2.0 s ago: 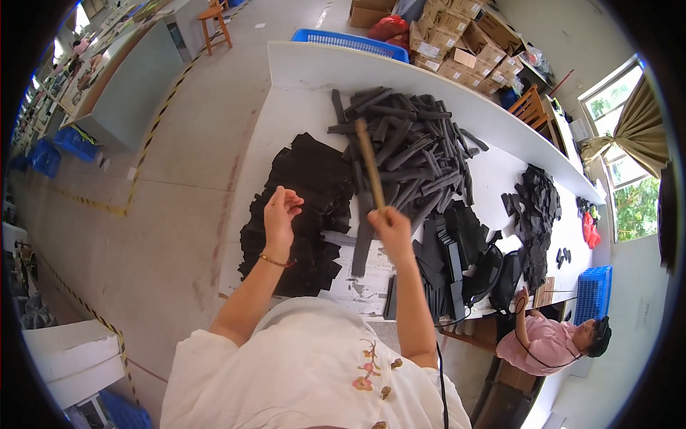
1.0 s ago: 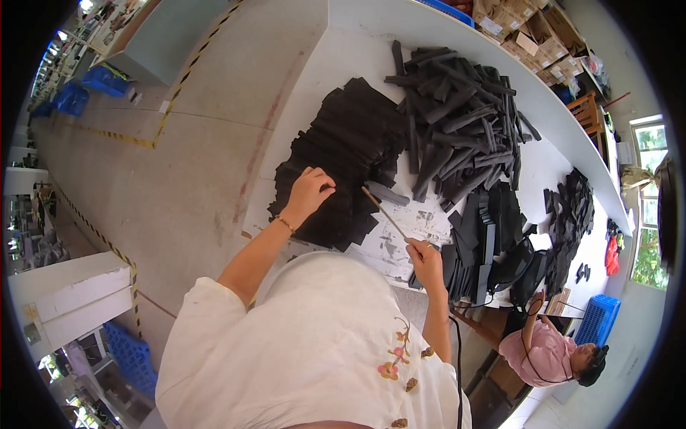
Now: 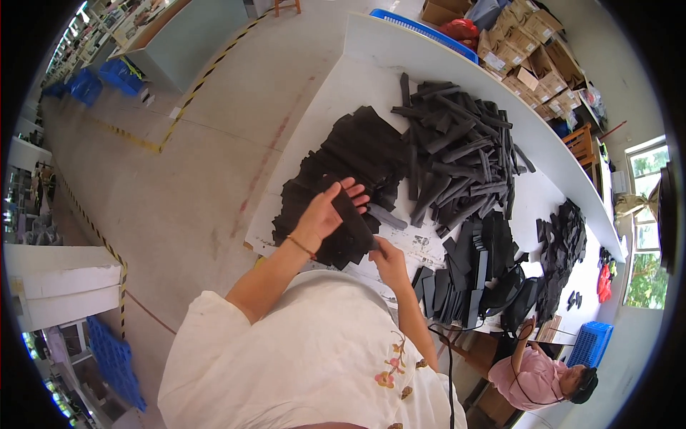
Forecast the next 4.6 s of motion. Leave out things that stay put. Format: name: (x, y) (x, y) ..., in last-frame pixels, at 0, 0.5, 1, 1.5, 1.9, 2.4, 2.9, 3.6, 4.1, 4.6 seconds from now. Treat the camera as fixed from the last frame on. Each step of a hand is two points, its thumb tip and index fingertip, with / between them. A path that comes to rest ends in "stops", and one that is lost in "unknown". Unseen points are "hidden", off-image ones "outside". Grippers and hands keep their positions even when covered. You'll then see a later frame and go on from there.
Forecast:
flat bamboo stick: (355, 219) (357, 214) (366, 289) (388, 256) (382, 256) (364, 176) (482, 189) (531, 171) (464, 170) (439, 173)
dark fabric tube: (350, 216) (357, 215) (365, 264) (392, 223) (369, 204) (374, 212) (381, 224) (446, 194) (408, 223) (401, 218)
left hand: (341, 189)/(347, 180) (354, 190)/(360, 190) (296, 138)/(304, 143) (358, 203)/(390, 211) (370, 185)/(383, 190) (375, 192)/(383, 199) (325, 128)/(352, 132) (379, 257)/(371, 267) (413, 202)/(412, 197) (393, 177)/(395, 182)
right hand: (373, 251)/(370, 238) (368, 253)/(368, 250) (396, 315)/(391, 317) (403, 289)/(398, 290) (394, 293)/(390, 295) (374, 218)/(375, 216) (423, 235)/(422, 233) (495, 193)/(490, 192) (430, 206)/(434, 201) (412, 216)/(411, 214)

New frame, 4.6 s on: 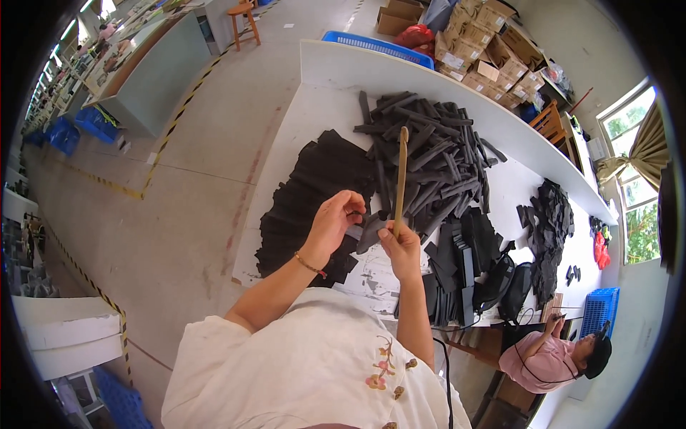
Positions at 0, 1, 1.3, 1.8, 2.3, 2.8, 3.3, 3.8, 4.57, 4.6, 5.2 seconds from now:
flat bamboo stick: (401, 182) (502, 141) (380, 210) (361, 262) (361, 262) (362, 264) (364, 261) (335, 239) (337, 261) stops
dark fabric tube: (371, 233) (461, 140) hidden hidden hidden hidden hidden hidden hidden hidden hidden
dark fabric tube: hidden hidden hidden hidden hidden (305, 245) (312, 239) (331, 236) (320, 234) (317, 234) (307, 220)
left hand: (355, 195)/(358, 199) (320, 250)/(320, 249) (314, 245)/(313, 241) (319, 243)/(318, 238) (319, 243)/(314, 240) (316, 247)/(315, 244) (318, 241)/(317, 238) (306, 217)/(292, 203) (308, 202)/(315, 204) (305, 200)/(313, 202) (302, 187)/(308, 189)
right hand: (382, 229)/(381, 227) (481, 157)/(479, 158) (393, 245)/(390, 241) (390, 286)/(388, 279) (389, 284)/(387, 279) (390, 286)/(387, 281) (394, 284)/(392, 277) (357, 267)/(354, 263) (354, 293)/(355, 297) (356, 297)/(358, 301) (365, 304)/(365, 310)

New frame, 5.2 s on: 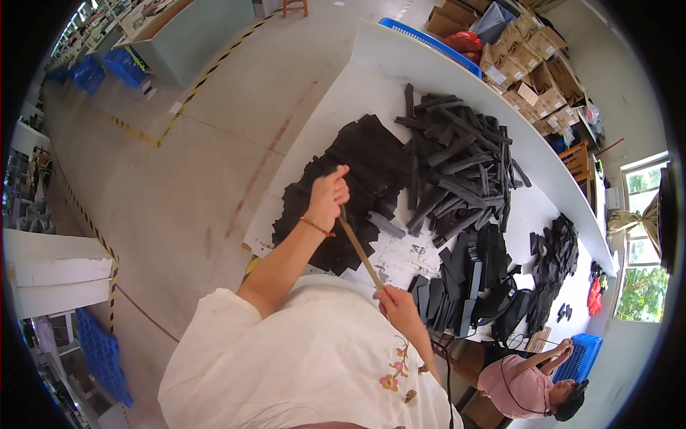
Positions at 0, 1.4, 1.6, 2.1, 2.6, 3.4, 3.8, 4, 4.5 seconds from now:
flat bamboo stick: (358, 249) (415, 169) (424, 176) (421, 173) (467, 161) (402, 231) (380, 248) (379, 251) (380, 257)
dark fabric tube: (339, 199) (387, 215) (388, 216) (385, 221) (409, 203) hidden hidden hidden hidden
left hand: (340, 165)/(345, 169) (383, 189)/(388, 190) (391, 192)/(391, 198) (356, 156)/(371, 163) (389, 235)/(380, 248) (343, 208)/(344, 201) (338, 223)/(338, 217) (342, 226)/(341, 222) (344, 227)/(343, 225)
right hand: (379, 295)/(377, 302) (392, 214)/(393, 216) (398, 219)/(395, 220) (397, 215)/(393, 218) (431, 188)/(425, 191) (410, 263)/(410, 261) (401, 276)/(402, 272) (401, 279)/(401, 274) (403, 285)/(403, 279)

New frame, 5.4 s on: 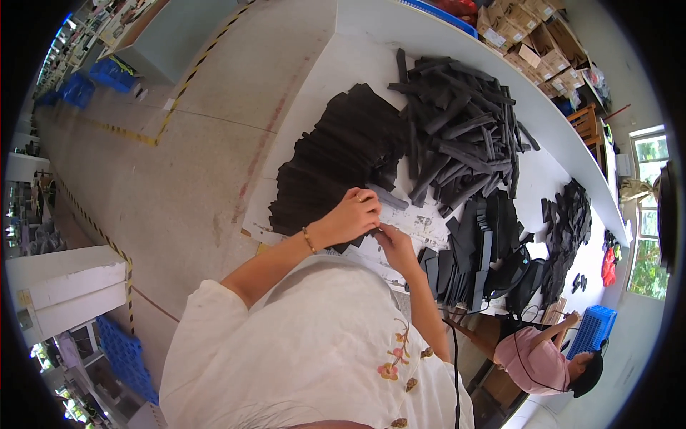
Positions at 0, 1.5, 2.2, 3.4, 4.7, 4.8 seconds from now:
flat bamboo stick: hidden (365, 225) (331, 219) (525, 113) (369, 235) (366, 235)
dark fabric tube: (354, 212) (344, 185) (337, 216) (459, 111) hidden hidden
left hand: (372, 228)/(373, 224) (361, 166)/(368, 177) (296, 134)/(303, 137) (370, 217)/(365, 232) (316, 208)/(315, 205) (319, 210)/(317, 205)
right hand: (378, 237)/(378, 225) (387, 270)/(381, 272) (351, 261)/(354, 258) (491, 116)/(496, 118) (399, 263)/(398, 257) (397, 262)/(396, 255)

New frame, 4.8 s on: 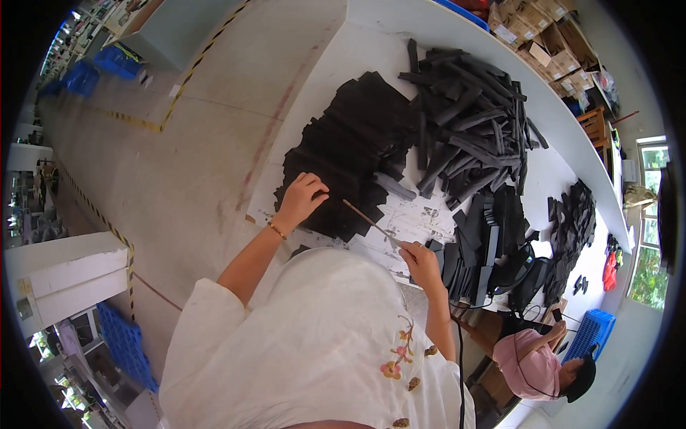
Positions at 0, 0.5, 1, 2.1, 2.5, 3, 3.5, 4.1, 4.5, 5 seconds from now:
flat bamboo stick: (373, 224) (373, 229) hidden (378, 207) (363, 241) (432, 134) (542, 133) (433, 110) (432, 115) (524, 118)
dark fabric tube: hidden (322, 204) (347, 206) (363, 169) (329, 173) (394, 179) (460, 159) (406, 172) (402, 180) (457, 153)
left hand: (325, 196)/(324, 192) (335, 209)/(335, 205) (364, 213)/(361, 199) (332, 142)/(359, 150) (297, 115)/(306, 126) (362, 132)/(369, 138) (397, 243)/(385, 256) (397, 126)/(406, 136) (408, 134)/(412, 141) (407, 205)/(402, 221)
right hand: (403, 252)/(402, 245) (405, 256)/(404, 250) (370, 228)/(369, 216) (388, 242)/(382, 243) (391, 281)/(388, 283) (400, 183)/(407, 196) (502, 135)/(494, 139) (421, 162)/(417, 168) (418, 166)/(415, 169) (491, 138)/(484, 148)

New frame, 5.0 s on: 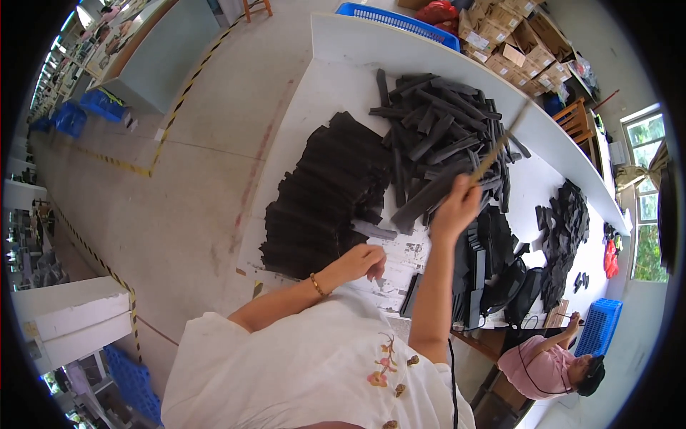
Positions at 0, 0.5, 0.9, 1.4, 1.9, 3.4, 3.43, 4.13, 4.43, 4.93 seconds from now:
flat bamboo stick: (496, 149) (433, 166) (394, 204) (368, 195) (341, 187) (449, 130) (464, 132) (405, 137) (460, 130) (427, 174)
dark fabric tube: hidden hidden (341, 160) (361, 193) (336, 190) (401, 194) (405, 196) (380, 193) (408, 193) hidden
left hand: (384, 253)/(380, 268) (349, 177)/(352, 173) (347, 167)/(346, 163) (373, 208)/(375, 203) (344, 189)/(352, 190) (389, 218)/(387, 232) (389, 224)/(387, 239) (378, 163)/(383, 168) (397, 220)/(397, 228) (353, 174)/(354, 166)
right hand: (463, 176)/(457, 186) (435, 207)/(437, 202) (421, 235)/(422, 227) (383, 218)/(382, 207) (359, 230)/(359, 220) (414, 178)/(414, 184) (420, 175)/(419, 181) (397, 187)/(397, 196) (436, 173)/(430, 178) (436, 213)/(439, 210)

